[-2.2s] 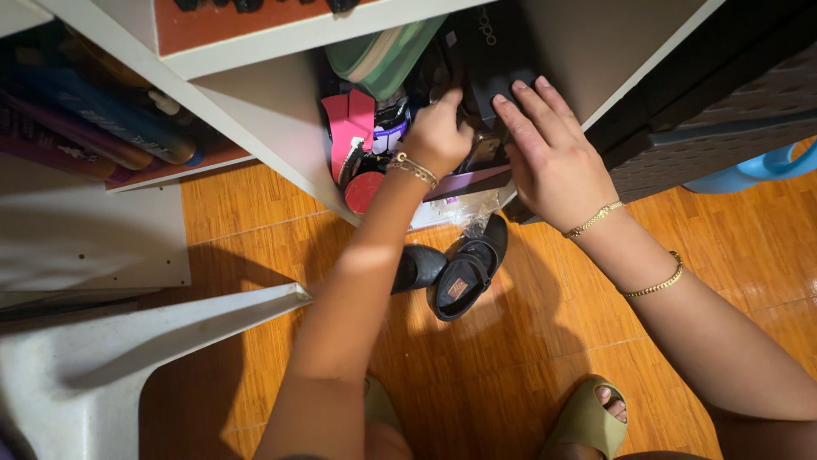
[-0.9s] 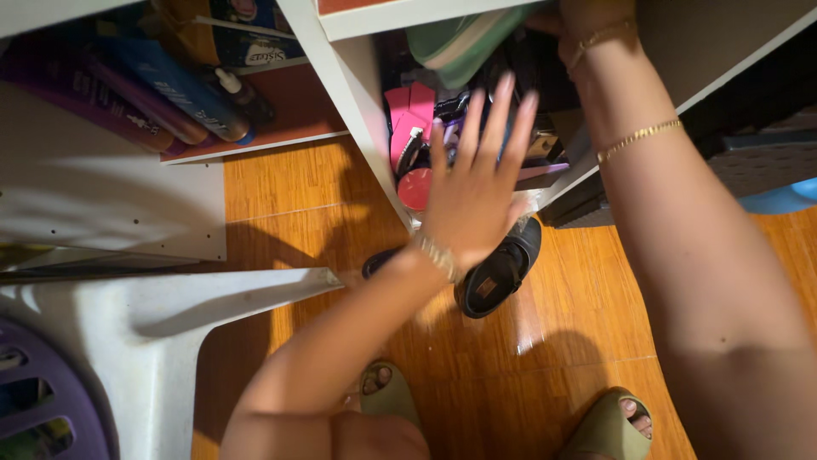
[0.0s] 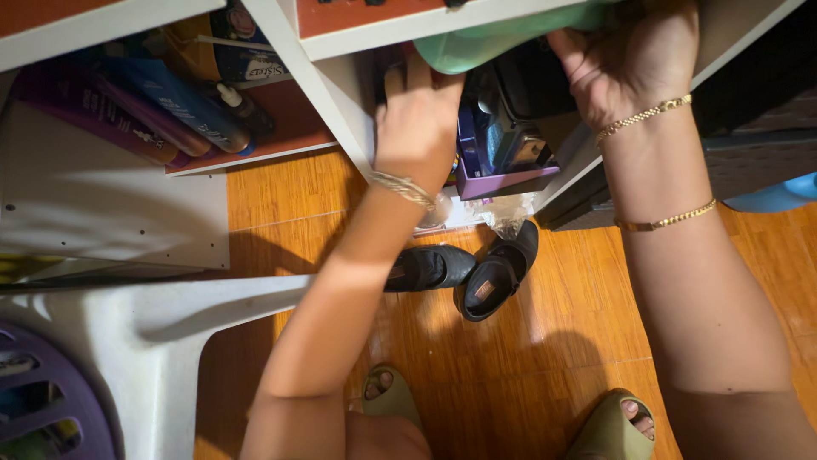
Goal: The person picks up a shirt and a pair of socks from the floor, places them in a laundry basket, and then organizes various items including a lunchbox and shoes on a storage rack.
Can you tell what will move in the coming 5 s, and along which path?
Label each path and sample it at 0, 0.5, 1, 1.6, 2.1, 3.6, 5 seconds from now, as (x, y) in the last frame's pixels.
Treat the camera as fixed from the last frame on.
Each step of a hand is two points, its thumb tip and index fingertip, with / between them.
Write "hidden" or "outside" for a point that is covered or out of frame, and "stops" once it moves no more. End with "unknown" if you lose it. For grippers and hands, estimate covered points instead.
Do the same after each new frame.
teal lunchbox: (504, 33) (490, 40) (488, 54) (480, 72) (465, 90) (460, 88) (441, 91)
clear jar with red lid: (434, 211) (434, 211) (434, 211) (439, 199) hidden (416, 183) (445, 201)
left hand: (434, 119)/(443, 103) (501, 138)/(522, 113) (495, 168)/(499, 150) (432, 177)/(437, 152) (442, 209)/(446, 189) (430, 227)/(450, 205) (525, 136)/(554, 72)
right hand: outside outside outside (572, 51)/(567, 39) (528, 98)/(553, 56) (470, 149)/(442, 114) (553, 126)/(565, 82)

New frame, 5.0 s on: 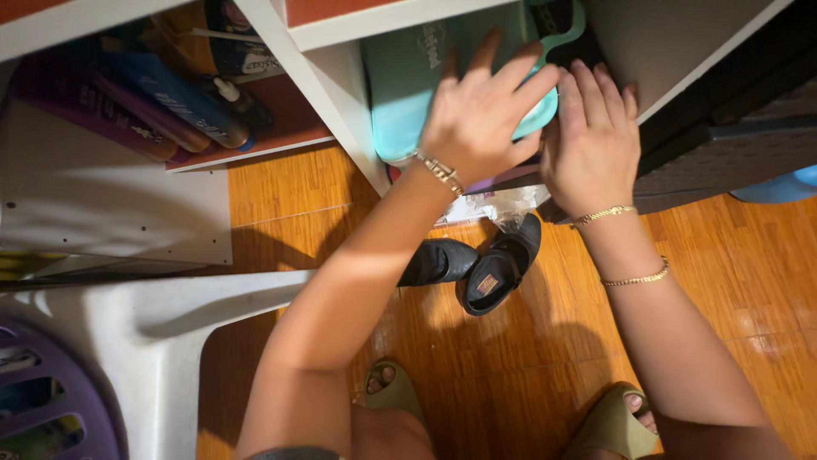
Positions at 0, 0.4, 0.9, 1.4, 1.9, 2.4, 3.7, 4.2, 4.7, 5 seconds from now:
left hand: (527, 129)/(556, 62) (519, 119)/(536, 57) (524, 138)/(537, 81) (552, 53)/(542, 33) (538, 20)/(533, 19) (538, 20)/(532, 20) unknown
right hand: (555, 118)/(567, 73) (555, 121)/(562, 76) (556, 123)/(560, 81) (563, 121)/(560, 79) (563, 110)/(560, 74) (562, 114)/(554, 83) (562, 115)/(560, 88) (568, 112)/(558, 90) (558, 124)/(562, 92) (557, 123)/(564, 97)

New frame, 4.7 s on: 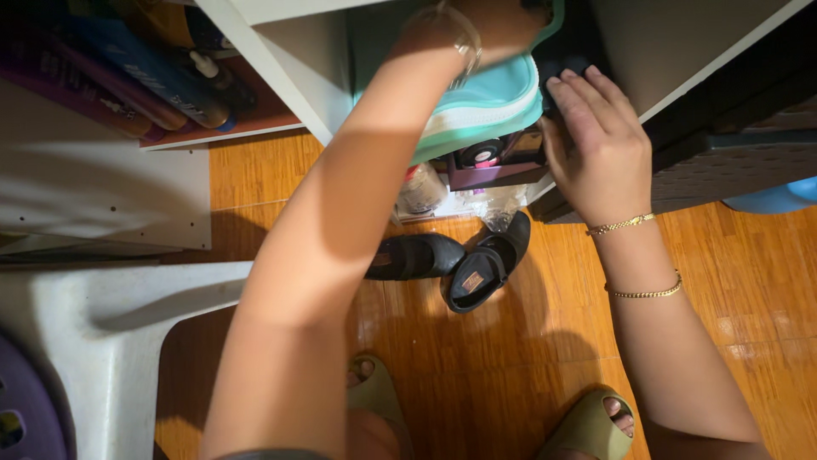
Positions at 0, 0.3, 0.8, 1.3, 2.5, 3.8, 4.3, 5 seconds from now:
teal lunchbox: hidden (433, 69) (422, 76) (444, 95) (444, 95) hidden hidden hidden
black strap shoe: (486, 263) (486, 263) (486, 263) (490, 263) (596, 294) outside hidden hidden
black strap shoe: (414, 257) (414, 257) (414, 257) (420, 259) (507, 284) (628, 238) stops
right hand: (551, 123)/(557, 89) (551, 122)/(560, 94) (523, 192)/(542, 178) (456, 329)/(465, 309) (574, 293)/(572, 288) outside unknown

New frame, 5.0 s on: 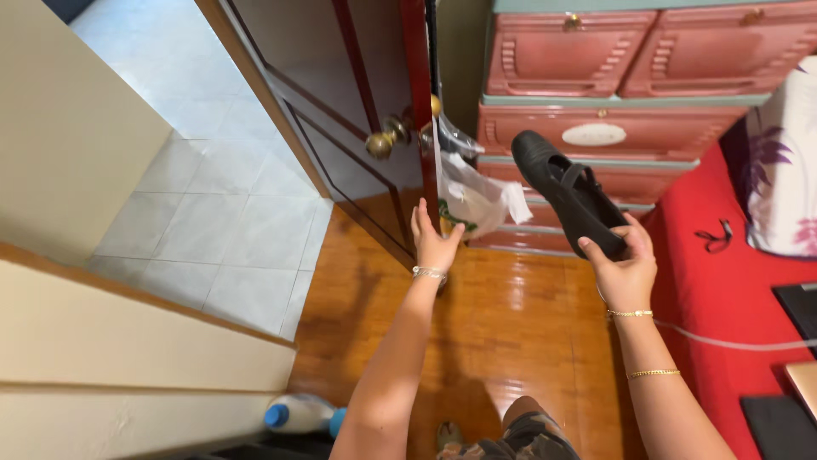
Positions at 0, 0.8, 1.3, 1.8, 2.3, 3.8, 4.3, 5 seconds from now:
black strap shoe: (571, 194) (497, 59) (468, 33) (371, 1) (270, 21) hidden hidden hidden
dark red wooden door: (357, 109) (336, 103) (212, 155) (319, 300) stops
left hand: (460, 225)/(419, 198) (420, 157)/(385, 159) (359, 197)/(330, 210) (364, 116)/(347, 94) (327, 117)/(307, 104) (304, 220)/(287, 218) (408, 434)/(398, 441) outside
right hand: (582, 240)/(603, 237) (533, 84)/(548, 75) (501, 62)/(518, 47) (401, 15)/outside (284, 21)/outside (307, 156)/(298, 148) (393, 383)/(376, 400) outside

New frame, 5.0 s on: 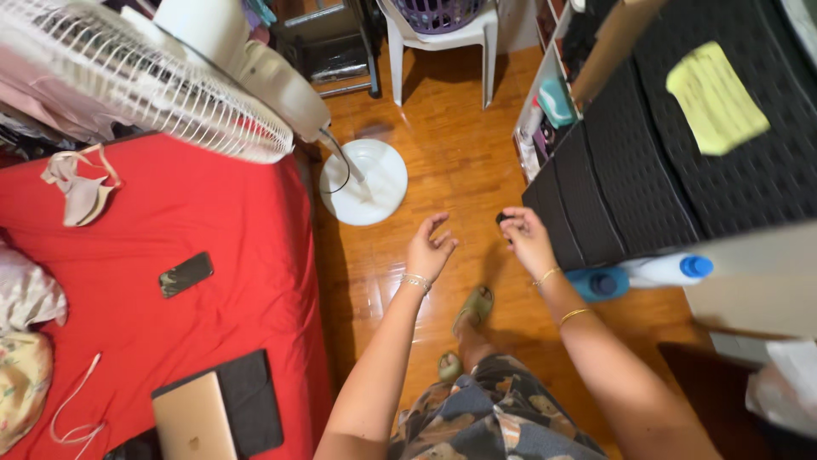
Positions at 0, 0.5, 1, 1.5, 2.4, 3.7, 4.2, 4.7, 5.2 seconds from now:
black strap shoe: (503, 221) (503, 221) (503, 221) (514, 240) (522, 133) outside outside outside outside
left hand: (450, 246)/(447, 221) (459, 201)/(455, 183) (474, 212)/(477, 206) (470, 217)/(472, 212) (490, 184)/(488, 174) outside outside outside outside
right hand: (505, 228)/(505, 217) (500, 200)/(504, 194) (499, 236)/(502, 231) (493, 232)/(497, 230) (503, 213)/(500, 189) outside outside outside outside

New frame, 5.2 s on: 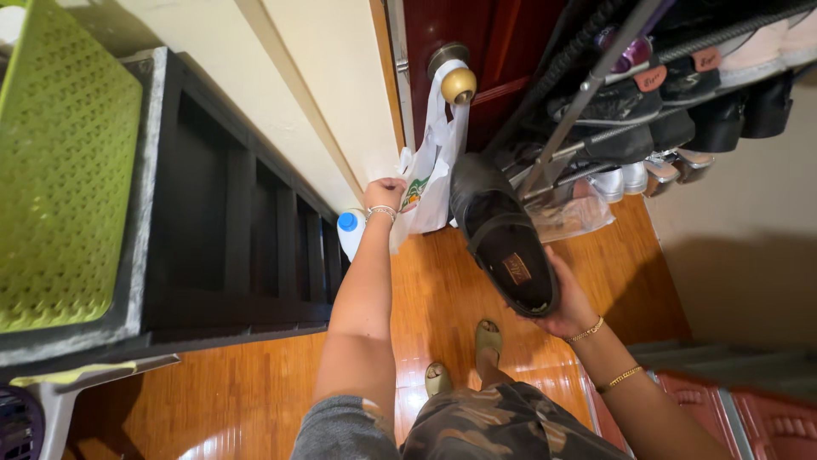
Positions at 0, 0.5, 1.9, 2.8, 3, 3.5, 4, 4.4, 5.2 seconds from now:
black strap shoe: (503, 235) (494, 220) (495, 258) (492, 247) (501, 247) (518, 259) (554, 250) (562, 250) (677, 174)
left hand: (402, 185)/(403, 182) (461, 188)/(456, 185) (453, 208)/(458, 198) (540, 242)/(487, 215) (546, 230)/(498, 218) (572, 247)/(508, 219) (538, 233)/(525, 205) (594, 354)/(581, 320) (681, 218)/(661, 190)
right hand: (552, 249)/(510, 259) (537, 233)/(495, 249) (543, 264)/(498, 276) (533, 265)/(504, 265) (540, 264)/(513, 266) (561, 276)/(528, 271) (598, 264)/(548, 268) (604, 272)/(564, 267) (736, 219)/(667, 209)

